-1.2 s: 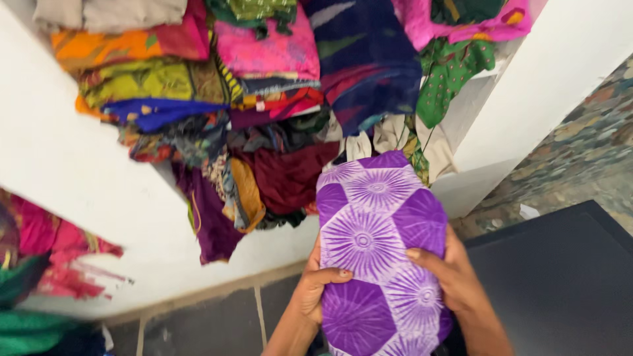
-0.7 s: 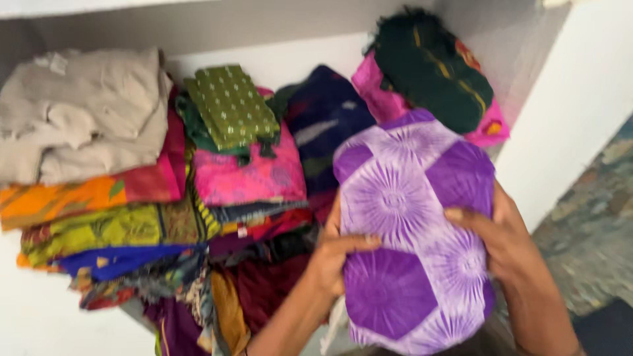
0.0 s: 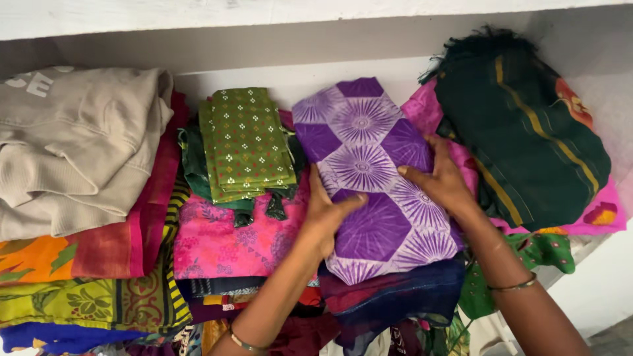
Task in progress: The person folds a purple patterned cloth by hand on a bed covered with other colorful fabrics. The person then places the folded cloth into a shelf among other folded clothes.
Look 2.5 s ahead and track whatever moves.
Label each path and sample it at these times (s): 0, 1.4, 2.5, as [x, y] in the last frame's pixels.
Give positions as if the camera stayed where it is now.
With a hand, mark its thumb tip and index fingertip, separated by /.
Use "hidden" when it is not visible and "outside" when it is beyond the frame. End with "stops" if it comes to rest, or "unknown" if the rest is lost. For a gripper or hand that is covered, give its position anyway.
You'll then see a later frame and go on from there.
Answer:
folded purple patterned cloth: [374, 180] [373, 193] [362, 162]
left hand: [362, 203]/[325, 170] [376, 260]/[400, 232] [269, 242]/[286, 186]
right hand: [401, 169]/[421, 135] [349, 132]/[357, 119] [435, 167]/[413, 149]

